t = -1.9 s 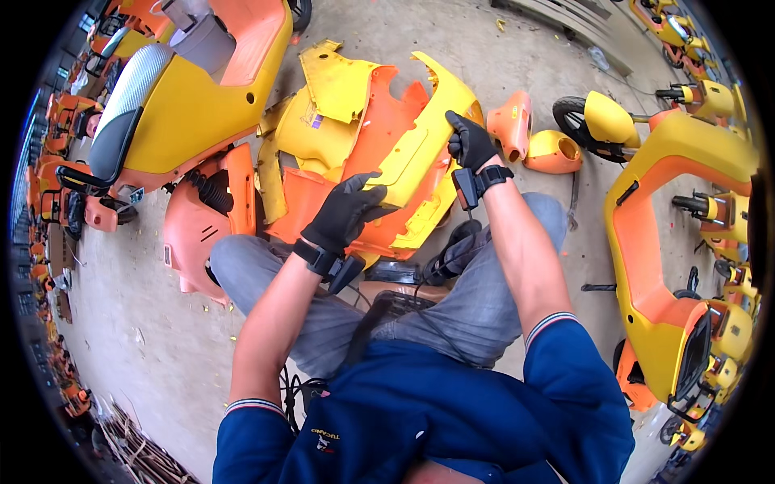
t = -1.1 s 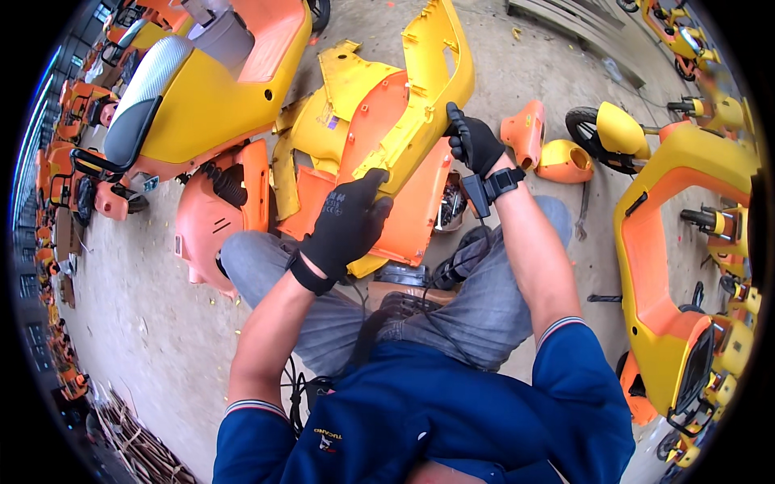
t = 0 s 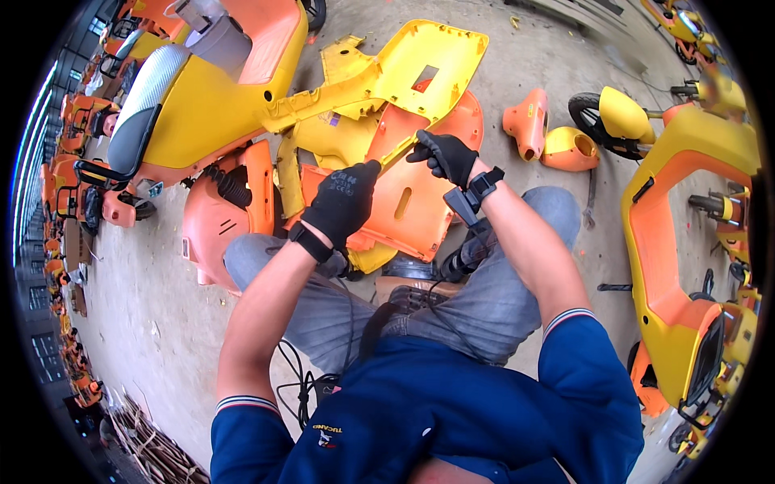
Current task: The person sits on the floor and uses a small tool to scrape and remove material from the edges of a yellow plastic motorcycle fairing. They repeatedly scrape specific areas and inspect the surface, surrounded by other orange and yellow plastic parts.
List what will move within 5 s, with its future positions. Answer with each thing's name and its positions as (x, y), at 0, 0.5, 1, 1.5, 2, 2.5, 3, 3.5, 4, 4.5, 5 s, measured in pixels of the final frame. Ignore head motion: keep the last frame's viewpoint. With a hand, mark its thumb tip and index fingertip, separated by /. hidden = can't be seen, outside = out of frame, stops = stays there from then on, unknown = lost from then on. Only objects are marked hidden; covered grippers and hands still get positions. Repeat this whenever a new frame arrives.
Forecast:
yellow U-shaped plastic fairing: (412, 82) (443, 128) (436, 132) (435, 133) (428, 130) (428, 129) (429, 130) (430, 130) (421, 134) (379, 151) (354, 145)
small black-handled scraping tool: hidden hidden (398, 209) (400, 212) hidden hidden hidden (432, 196) (435, 203) hidden hidden
left hand: (366, 186)/(374, 174) (375, 218)/(374, 210) (378, 222)/(387, 202) (383, 227)/(388, 188) (390, 225)/(392, 177) (387, 228)/(391, 181) (386, 220)/(391, 178) (387, 219)/(390, 180) (389, 199)/(389, 199) (377, 200)/(390, 190) (361, 158)/(379, 156)
right hand: (419, 131)/(417, 149) (415, 181)/(418, 193) (397, 198)/(400, 213) (393, 211)/(396, 215) (390, 204)/(396, 218) (392, 202)/(398, 220) (392, 201)/(393, 217) (424, 166)/(416, 187) (415, 175)/(417, 182) (391, 182)/(397, 192) (369, 186)/(370, 193)

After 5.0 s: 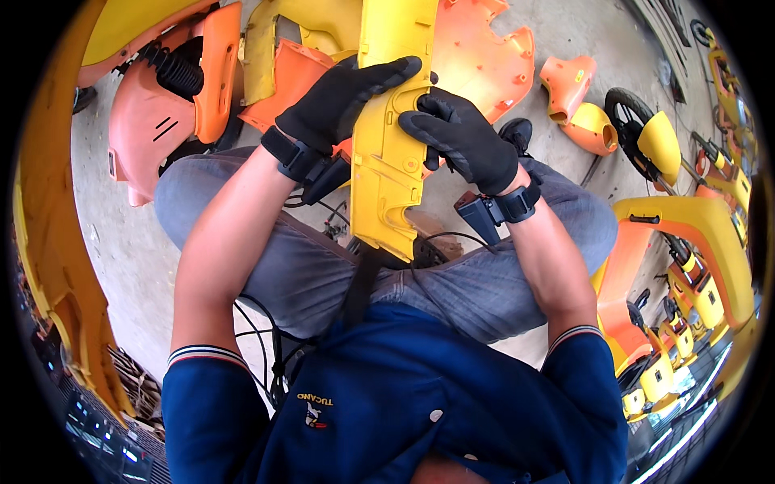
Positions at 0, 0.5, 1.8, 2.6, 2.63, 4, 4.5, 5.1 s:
yellow U-shaped plastic fairing: (397, 42) (410, 13) (376, 75) outside outside outside outside outside
left hand: (404, 66)/(424, 68) (415, 62)/(430, 67) (407, 48)/(419, 50) (422, 36)/(442, 43) (422, 35)/(442, 43) (428, 38)/(442, 38) (437, 46)/(446, 46) (431, 41)/(446, 41)
right hand: (408, 117)/(399, 121) (404, 112)/(397, 117) (440, 116)/(420, 109) (427, 108)/(432, 125) (427, 107)/(432, 124) (436, 99)/(436, 113) (404, 98)/(425, 94) (413, 96)/(429, 95)

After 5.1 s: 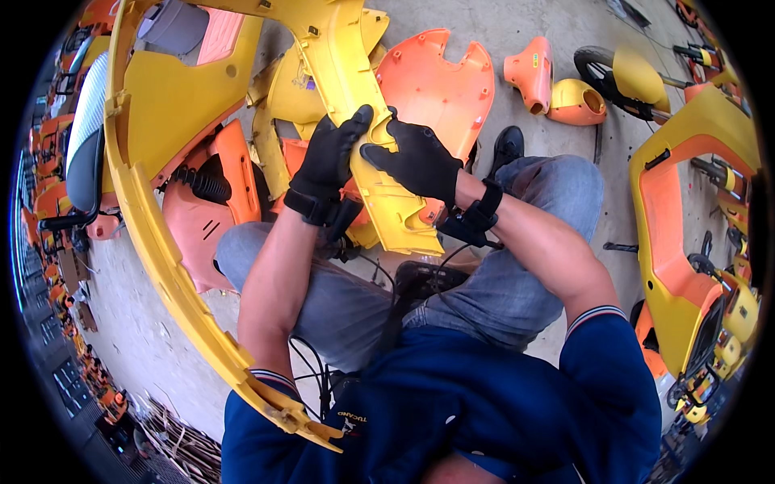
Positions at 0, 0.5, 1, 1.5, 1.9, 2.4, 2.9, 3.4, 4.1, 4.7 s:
yellow U-shaped plastic fairing: (337, 58) (331, 61) (409, 118) (355, 51) (358, 64) (368, 86) (378, 88) (377, 94) (367, 116) (365, 124)
small black-handled scraping tool: hidden hidden hidden (418, 162) (418, 158) (413, 134) (405, 154) (407, 166) (394, 196) (390, 199)
left hand: (362, 110)/(377, 102) (356, 111)/(370, 103) (368, 117)/(377, 113) (365, 134)/(370, 128) (371, 144)/(375, 139) (365, 137)/(373, 136) (373, 171)/(374, 154) (373, 179)/(373, 157) (359, 174)/(377, 175) (356, 176)/(364, 178)
right hand: (366, 156)/(387, 148) (364, 149)/(379, 147) (375, 147)/(381, 157) (402, 141)/(397, 132) (402, 136)/(397, 124) (412, 106)/(410, 105) (415, 144)/(416, 144) (420, 169)/(423, 168) (406, 192)/(413, 188) (398, 201)/(406, 192)

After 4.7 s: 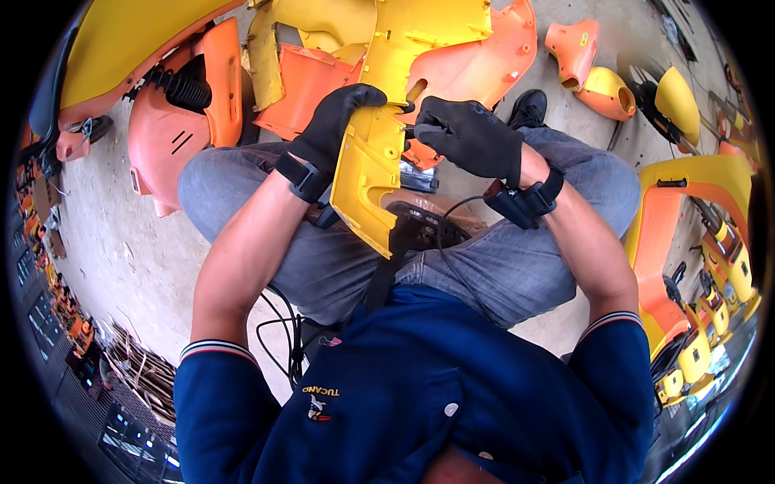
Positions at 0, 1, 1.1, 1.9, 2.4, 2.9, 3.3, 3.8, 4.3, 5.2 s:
yellow U-shaped plastic fairing: (400, 39) (393, 51) (392, 49) (403, 40) (411, 43) (416, 45) (415, 45) stops
small black-handled scraping tool: (411, 132) (409, 128) (406, 121) (402, 96) hidden hidden hidden hidden hidden hidden
left hand: (372, 96)/(382, 101) (371, 94)/(380, 98) (368, 91)/(377, 95) (379, 61)/(404, 77) (408, 129)/(416, 82) (415, 126)/(418, 91) (410, 132)/(422, 93) (403, 121)/(418, 98) (401, 124)/(417, 102) (399, 100)/(406, 95)
right hand: (421, 137)/(431, 129) (415, 138)/(420, 122) (415, 134)/(421, 122) (411, 95)/(413, 98) (403, 104)/(422, 111) (408, 107)/(427, 111) (414, 103)/(427, 114) (422, 99)/(428, 100) (422, 99)/(432, 104) (417, 92)/(427, 120)

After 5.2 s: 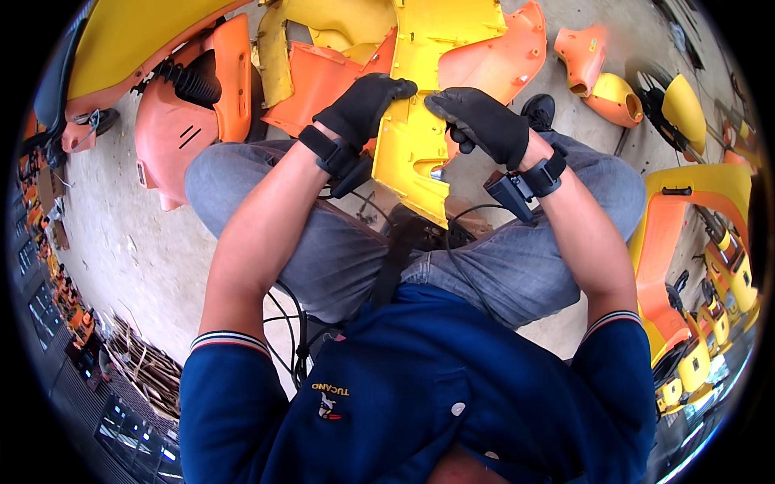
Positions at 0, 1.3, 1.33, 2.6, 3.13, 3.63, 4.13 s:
yellow U-shaped plastic fairing: (424, 42) (445, 2) (443, 1) (446, 15) (437, 20) (438, 23) (438, 27)
left hand: (410, 101)/(416, 96) (397, 72)/(417, 85) (397, 73)/(418, 85) (423, 90)/(425, 106) (427, 89)/(427, 107) (427, 94)/(432, 104) (425, 101)/(429, 112)
right hand: (428, 93)/(438, 121) (449, 53)/(435, 79) (449, 54)/(438, 79) (451, 116)/(445, 91) (459, 119)/(449, 93) (466, 106)/(459, 114) (457, 99)/(458, 123)

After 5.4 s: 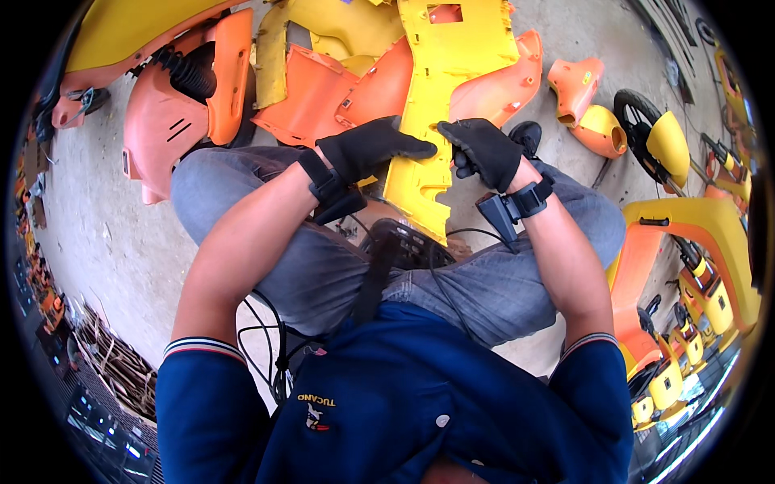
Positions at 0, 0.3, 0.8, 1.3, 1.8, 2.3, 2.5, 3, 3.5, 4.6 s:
left hand: (431, 148)/(437, 147) (434, 164)/(436, 157) (434, 170)/(430, 161) (436, 171)/(431, 160) (436, 169)/(432, 157) (435, 154)/(431, 151) (429, 150)/(428, 149) (416, 135)/(423, 136) (429, 142)/(434, 146) (427, 144)/(430, 146)
right hand: (443, 121)/(447, 149) (427, 127)/(442, 163) (429, 135)/(428, 160) (424, 139)/(423, 158) (433, 133)/(424, 151) (435, 135)/(429, 149) (434, 152)/(428, 146) (432, 157)/(420, 147) (444, 122)/(428, 142) (455, 151)/(460, 149)

